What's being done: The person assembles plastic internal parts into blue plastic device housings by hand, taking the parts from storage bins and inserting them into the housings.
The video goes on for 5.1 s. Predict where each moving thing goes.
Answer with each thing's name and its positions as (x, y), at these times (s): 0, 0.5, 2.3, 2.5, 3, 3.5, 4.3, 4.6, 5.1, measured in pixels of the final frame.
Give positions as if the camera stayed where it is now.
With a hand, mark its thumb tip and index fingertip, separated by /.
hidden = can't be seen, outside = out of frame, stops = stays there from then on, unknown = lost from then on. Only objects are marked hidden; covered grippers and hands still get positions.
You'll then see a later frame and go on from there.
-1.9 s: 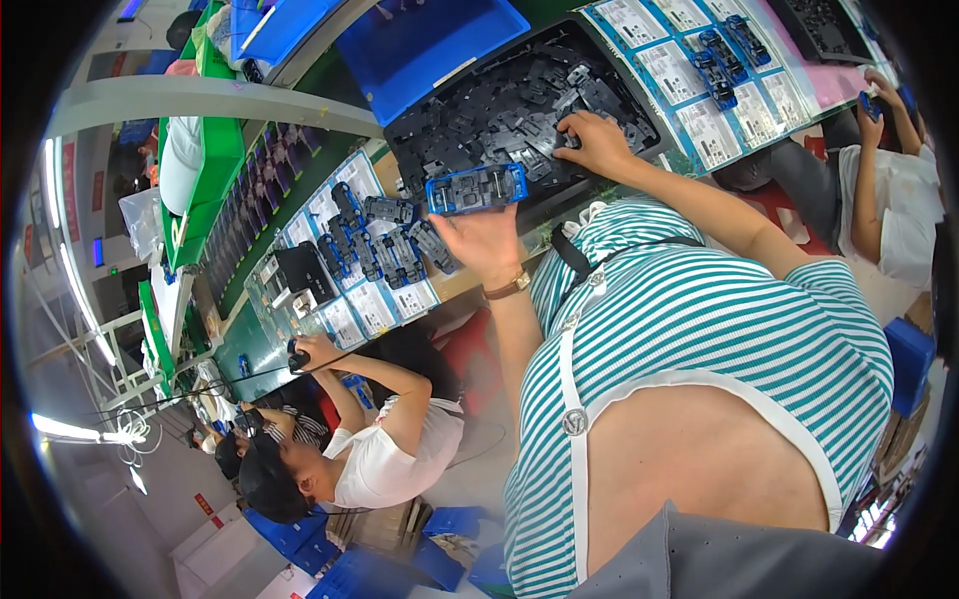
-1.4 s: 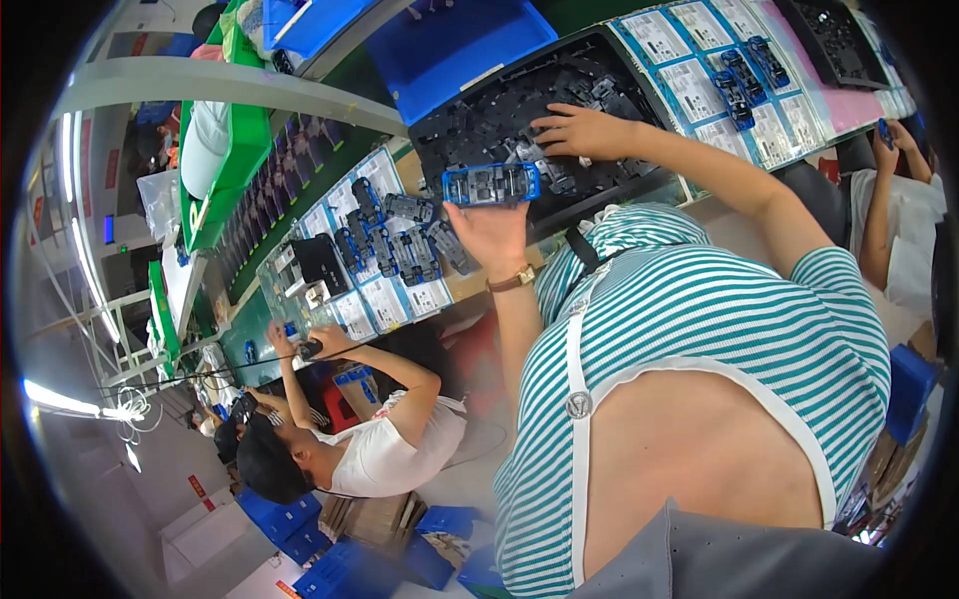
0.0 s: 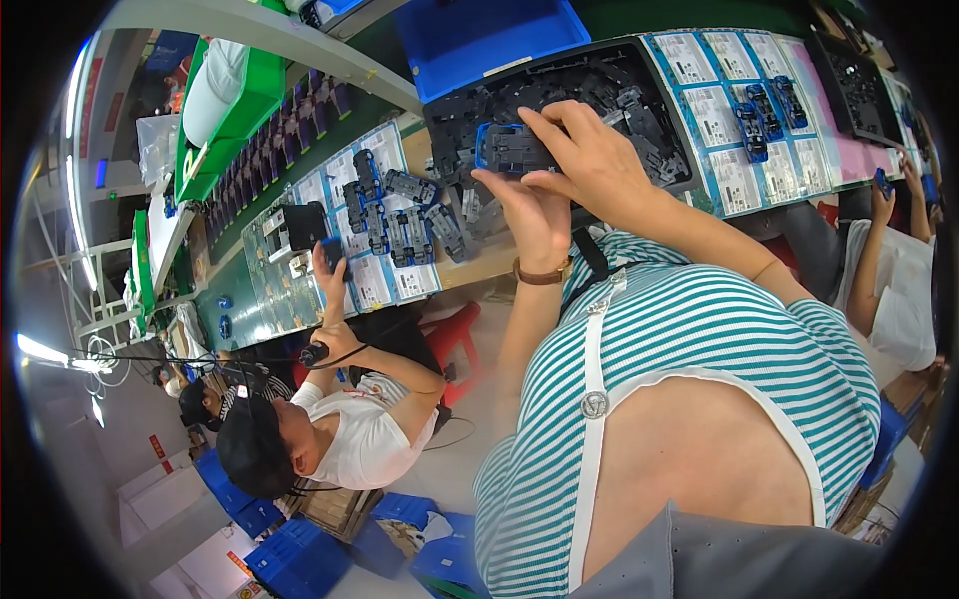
blue toy car body: (517, 148) (521, 148) (554, 145) (554, 146) (529, 156) (543, 173) (457, 214) (378, 255) (361, 256)
black plastic chassis plate: (527, 148) (527, 150) (555, 158) (556, 157) (526, 164) (539, 181) (457, 217) (378, 255) (361, 256)
left hand: (475, 171)/(504, 127) (516, 155)/(514, 133) (519, 133)/(504, 109) (521, 134)/(506, 107) (456, 151)/(482, 124) (475, 155)/(496, 138) (443, 232)/(440, 220) (369, 261)/(367, 255) (353, 250)/(355, 254)
right hand: (536, 178)/(531, 113) (534, 167)/(522, 115) (590, 167)/(574, 128) (597, 173)/(573, 135) (577, 192)/(567, 141) (574, 201)/(572, 165) (496, 232)/(498, 199) (511, 239)/(507, 211) (639, 222)/(644, 207)

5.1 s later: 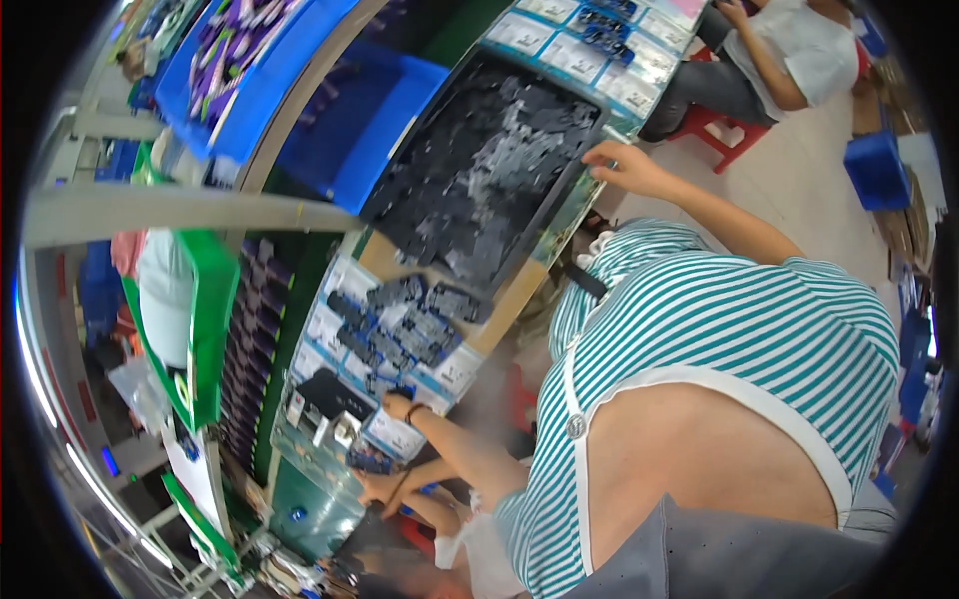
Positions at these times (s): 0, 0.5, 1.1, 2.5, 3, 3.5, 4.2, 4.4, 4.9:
blue toy car body: (612, 47) (614, 49) (537, 119) (506, 221) (499, 218) (485, 222) (495, 235) (496, 247) (499, 258)
black plastic chassis plate: hidden hidden hidden hidden (510, 126) (494, 216) (496, 234) (496, 246) (496, 259)
left hand: (379, 392)/(383, 395) (410, 313)/(409, 305) (492, 164)/(508, 132) (465, 272)/(471, 218) (454, 271)/(456, 217) (454, 266)/(452, 218) (484, 237)/(460, 234) (477, 257)/(451, 249) (477, 270)/(450, 261)
right hand: (594, 175)/(587, 161) (625, 61)/(629, 69) (566, 119)/(563, 121) (510, 146)/(505, 125) (512, 132)/(500, 117) (534, 223)/(501, 206) (525, 241)/(499, 225) (529, 224)/(503, 207) (528, 237)/(497, 223)

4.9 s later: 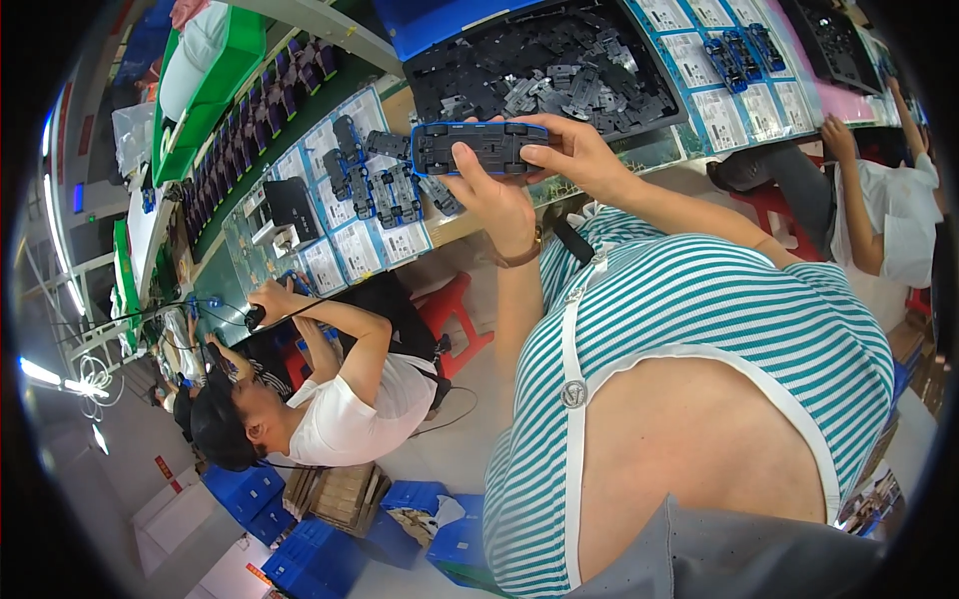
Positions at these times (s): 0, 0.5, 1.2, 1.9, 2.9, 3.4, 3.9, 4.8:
blue toy car body: (481, 148) (448, 162) (350, 253) (353, 235) stops
black plastic chassis plate: (481, 150) (448, 163) (350, 253) (353, 235) stops
blue toy car body: (724, 64) (724, 64) (727, 69) (729, 72) (524, 125) (522, 132) (526, 124) (507, 125)
black plastic chassis plate: hidden hidden hidden hidden hidden (572, 62) (543, 86) (505, 128)
left hand: (457, 149)/(444, 130) (430, 165)/(418, 149) (356, 245)/(354, 242) (388, 162)/(392, 153) (459, 159)/(488, 120) (463, 157)/(489, 122) (473, 143)/(498, 104) (478, 134)/(482, 113)
right hand: (526, 152)/(510, 125) (496, 166)/(483, 140) (580, 160)/(576, 148) (739, 89)/(735, 98) (610, 87)/(596, 71) (607, 78)/(602, 66) (570, 103)/(554, 68) (546, 134)/(534, 96)

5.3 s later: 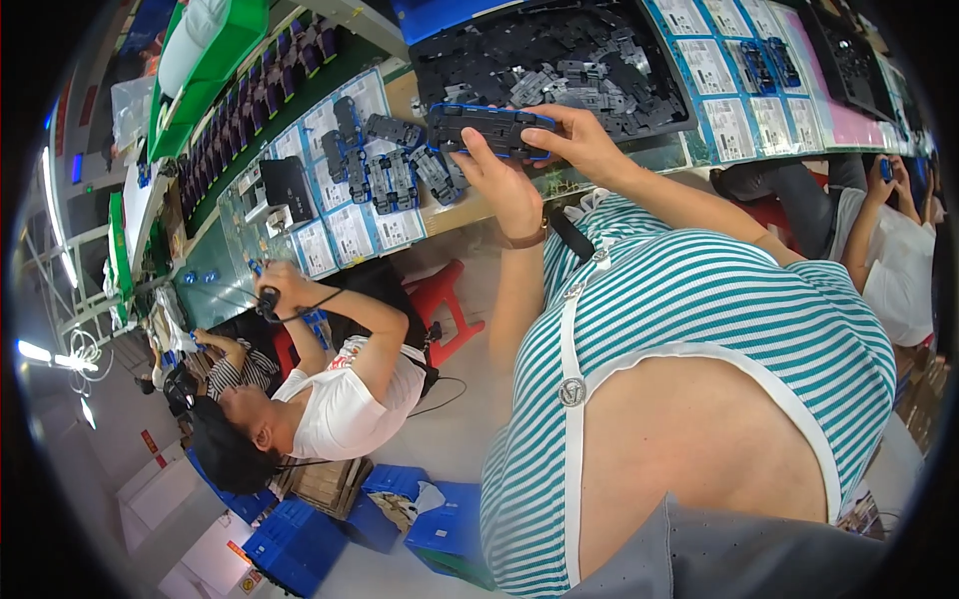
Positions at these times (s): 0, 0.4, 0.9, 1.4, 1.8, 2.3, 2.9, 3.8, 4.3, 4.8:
blue toy car body: (491, 130) (446, 148) (345, 200) (351, 208) (341, 214) stops
black plastic chassis plate: (491, 132) (448, 149) (346, 199) (351, 208) (342, 213) stops
blue toy car body: (757, 66) (757, 66) (757, 66) (757, 66) (757, 66) (748, 40) (527, 114) (496, 143) (488, 129) (505, 131)
black plastic chassis plate: hidden hidden hidden hidden hidden hidden hidden (589, 70) (589, 153) (603, 166)
left hand: (461, 135)/(462, 118) (418, 155)/(420, 140) (343, 202)/(338, 200) (342, 209)/(348, 214) (331, 220)/(330, 220) (450, 132)/(452, 125) (469, 139)/(496, 103) (442, 167)/(465, 129) (432, 152)/(453, 112) (448, 150)/(473, 117)
right hand: (524, 135)/(514, 119) (477, 148)/(471, 134) (446, 164)/(440, 139) (647, 125)/(643, 119) (756, 94)/(750, 103) (755, 70)/(748, 76) (577, 108)/(576, 111) (614, 56)/(617, 49) (634, 165)/(615, 160) (634, 172)/(618, 153)

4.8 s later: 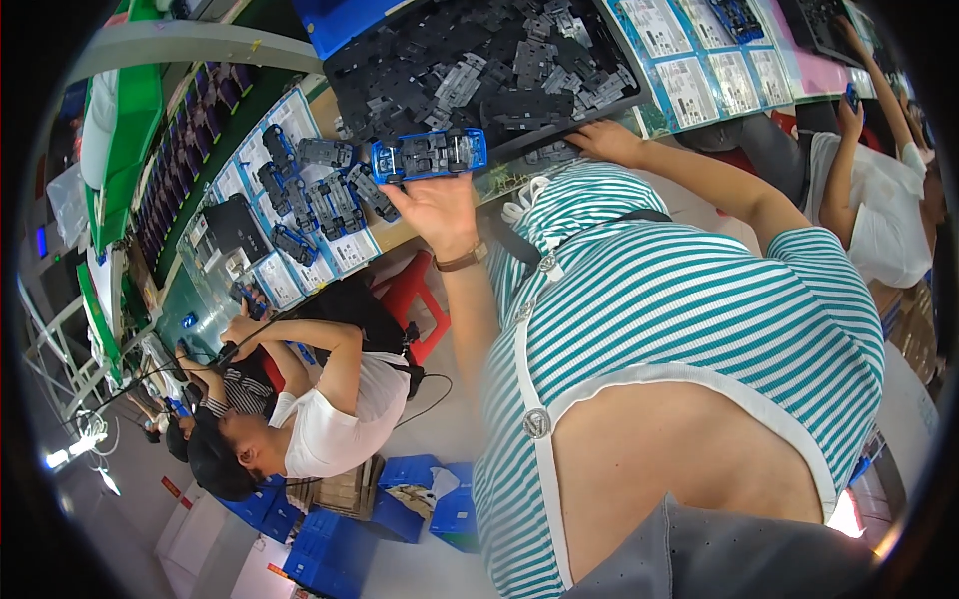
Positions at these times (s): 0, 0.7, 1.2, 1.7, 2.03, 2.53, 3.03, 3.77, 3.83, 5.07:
blue toy car body: (429, 156) (432, 180) (386, 216) (359, 206) (352, 172) (352, 102) (339, 96) (313, 174) (292, 174) (269, 266)
black plastic chassis plate: (551, 151) (550, 142) (513, 83) (477, 201) (494, 172) outside (229, 106) (306, 186) (281, 187) (263, 275)
left hand: (374, 183)/(395, 138) (379, 203)/(399, 157) (373, 200)/(387, 154) (351, 188)/(363, 134) (342, 158)/(361, 102) (323, 141)/(362, 70) (331, 137)/(367, 71) (399, 96)/(376, 83) (380, 101)/(360, 88) (344, 195)/(330, 178)
right hand: (586, 153)/(566, 136) (585, 146)/(565, 120) (571, 49)/(552, 29) (525, 150)/(493, 108) (546, 157)/(521, 93) (484, 50)/outside (435, 108)/(395, 43) (435, 119)/(376, 65) (428, 109)/(387, 48) (391, 182)/(381, 150)

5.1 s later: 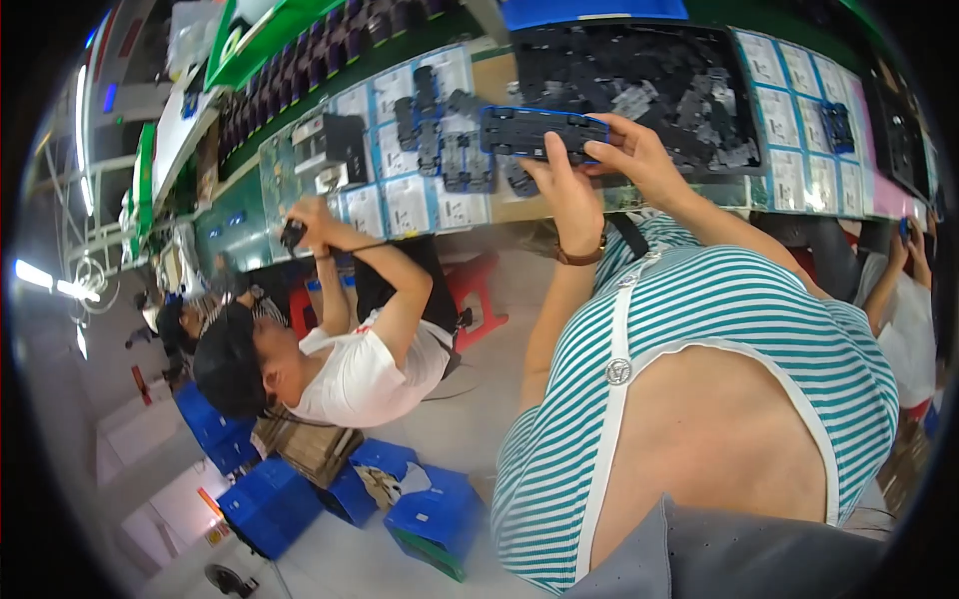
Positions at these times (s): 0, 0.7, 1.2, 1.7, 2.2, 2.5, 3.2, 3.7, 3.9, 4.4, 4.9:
blue toy car body: (545, 135) (388, 182) (413, 173) (457, 158) hidden hidden hidden hidden hidden hidden hidden
black plastic chassis plate: (545, 136) (387, 181) (413, 172) (459, 157) hidden hidden hidden hidden hidden hidden hidden
blue toy car body: hidden hidden hidden (836, 189) (825, 182) (761, 129) (655, 153) (661, 147) (665, 138) (661, 123) (651, 131)
black plastic chassis plate: hidden hidden hidden hidden hidden hidden hidden (698, 75) (712, 84) (654, 119) (642, 132)
left hand: (545, 139)/(526, 122) (403, 177)/(395, 179) (414, 168)/(410, 165) (592, 117)/(595, 114) (632, 116)/(634, 112) (698, 153)/(687, 118) (619, 164)/(632, 125) (625, 159)/(628, 112) (619, 151)/(631, 105) (633, 131)/(640, 103) (618, 127)/(606, 103)
right hand: (590, 147)/(579, 120) (660, 151)/(654, 139) (719, 156)/(714, 145) (806, 177)/(813, 175) (824, 197)/(835, 180) (760, 160)/(771, 135) (698, 122)/(671, 98) (714, 97)/(705, 59) (720, 117)/(720, 69) (663, 151)/(669, 96) (668, 161)/(670, 97)

